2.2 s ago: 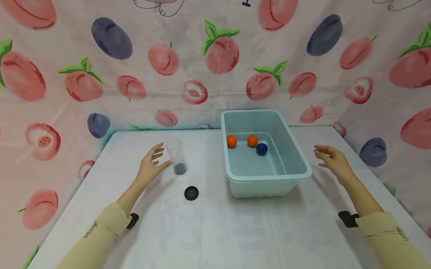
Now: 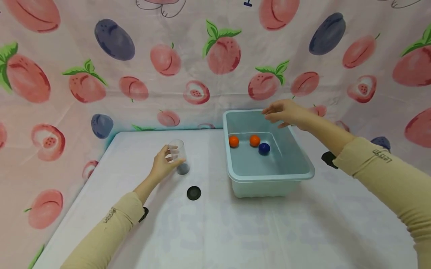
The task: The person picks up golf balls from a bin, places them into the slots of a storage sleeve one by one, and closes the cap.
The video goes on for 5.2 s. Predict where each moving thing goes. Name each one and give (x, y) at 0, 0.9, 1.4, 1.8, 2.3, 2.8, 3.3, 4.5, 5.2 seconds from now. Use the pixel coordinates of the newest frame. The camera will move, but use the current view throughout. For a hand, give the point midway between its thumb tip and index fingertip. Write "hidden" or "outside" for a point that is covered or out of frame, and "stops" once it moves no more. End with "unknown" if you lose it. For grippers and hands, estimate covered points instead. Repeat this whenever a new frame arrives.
clear plastic ball tube: (180, 157) (180, 157) (180, 156) (181, 157) (184, 157) (185, 157) (190, 156) (205, 145) (210, 143)
blue golf ball: (264, 149) (264, 149) (264, 149) (264, 149) (264, 149) (264, 147) (261, 139) (245, 124) (231, 128)
left hand: (182, 154) (182, 155) (183, 153) (185, 154) (188, 154) (189, 155) (194, 151) (210, 141) (216, 138)
right hand: (264, 116) (256, 122) (256, 132) (259, 138) (263, 145) (262, 145) (258, 137) (244, 121) (231, 123)

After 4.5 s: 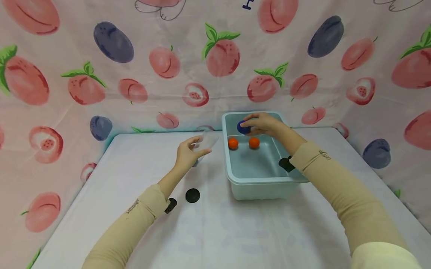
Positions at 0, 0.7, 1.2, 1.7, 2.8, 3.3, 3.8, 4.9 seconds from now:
blue golf ball: (244, 127) (230, 131) (207, 146) (196, 157) (191, 158) stops
right hand: (243, 124) (230, 126) (229, 124) (235, 125) (239, 134) (234, 139) (234, 141) (239, 142)

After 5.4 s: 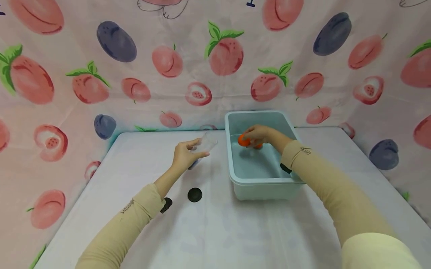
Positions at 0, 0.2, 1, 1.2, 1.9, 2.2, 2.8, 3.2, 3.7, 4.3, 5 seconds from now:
clear plastic ball tube: (201, 150) (202, 150) (208, 148) (209, 148) (212, 147) (210, 149) (208, 149) (206, 150) (205, 151) (199, 152) (197, 154)
blue golf ball: (193, 162) (193, 162) (198, 161) (199, 160) (203, 160) (202, 162) (201, 163) (199, 163) (197, 164) (192, 165) (190, 167)
orange golf ball: (244, 140) (244, 138) (240, 132) (238, 129) (219, 140) (207, 151) (206, 152) (204, 152) (202, 153) (197, 154) (195, 155)
left hand: (207, 145) (208, 145) (212, 143) (213, 142) (218, 143) (215, 144) (212, 146) (211, 146) (209, 146) (204, 147) (202, 149)
right hand: (244, 138) (244, 135) (239, 128) (238, 125) (231, 123) (236, 121) (243, 123) (248, 122) (251, 123) (252, 133) (259, 137)

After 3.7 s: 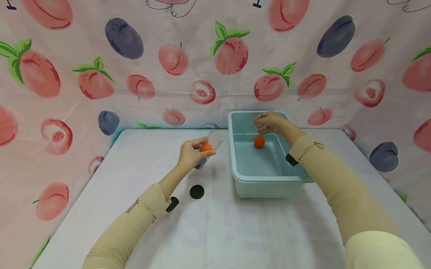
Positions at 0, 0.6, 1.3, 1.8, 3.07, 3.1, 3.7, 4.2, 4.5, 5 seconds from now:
blue golf ball: (201, 161) (196, 162) (193, 164) (194, 164) (196, 165) (197, 165) (198, 163) (202, 161) (203, 159) (209, 159)
orange golf ball: (259, 142) (259, 142) (259, 142) (258, 144) (258, 140) (257, 139) (254, 128) (255, 123) (252, 121) (241, 123)
left hand: (213, 144) (207, 145) (205, 147) (206, 147) (209, 148) (209, 147) (209, 145) (212, 142) (214, 141) (220, 140)
right hand: (254, 123) (255, 133) (261, 136) (262, 138) (254, 138) (254, 137) (253, 125) (253, 119) (251, 116) (242, 117)

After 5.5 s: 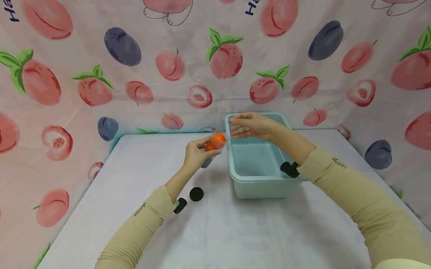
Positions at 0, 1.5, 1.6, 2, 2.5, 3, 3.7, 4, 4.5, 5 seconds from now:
clear plastic ball tube: (213, 148) (192, 155) (189, 156) (181, 159) (172, 164) (168, 166) stops
black round cap: (197, 194) (197, 194) (197, 194) (197, 194) (197, 194) (197, 194) (196, 193) (195, 193) (194, 191) (191, 184)
blue golf ball: (207, 160) (190, 166) (188, 167) (180, 170) (173, 177) (169, 176) stops
orange golf ball: (211, 149) (192, 154) (189, 155) (181, 159) (172, 165) (167, 167) stops
orange golf ball: (218, 140) (193, 145) (190, 146) (181, 150) (171, 155) (166, 157) (162, 160) stops
left hand: (218, 143) (196, 147) (193, 148) (184, 151) (175, 157) (171, 159) (167, 164) stops
right hand: (232, 122) (213, 155) (208, 161) (201, 174) (195, 183) (195, 189) (197, 192) (198, 194) (195, 192) (191, 184)

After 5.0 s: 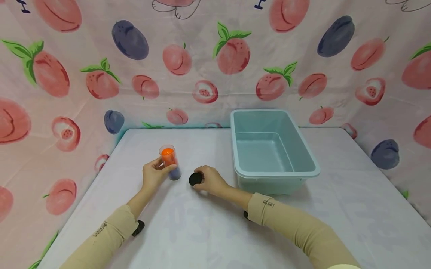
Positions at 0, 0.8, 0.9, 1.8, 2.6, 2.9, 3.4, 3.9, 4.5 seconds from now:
black round cap: (196, 179) (192, 169) (190, 165) (176, 144) (166, 146) (165, 148) stops
right hand: (196, 179) (190, 169) (189, 165) (174, 143) (163, 147) (163, 150) (165, 155) stops

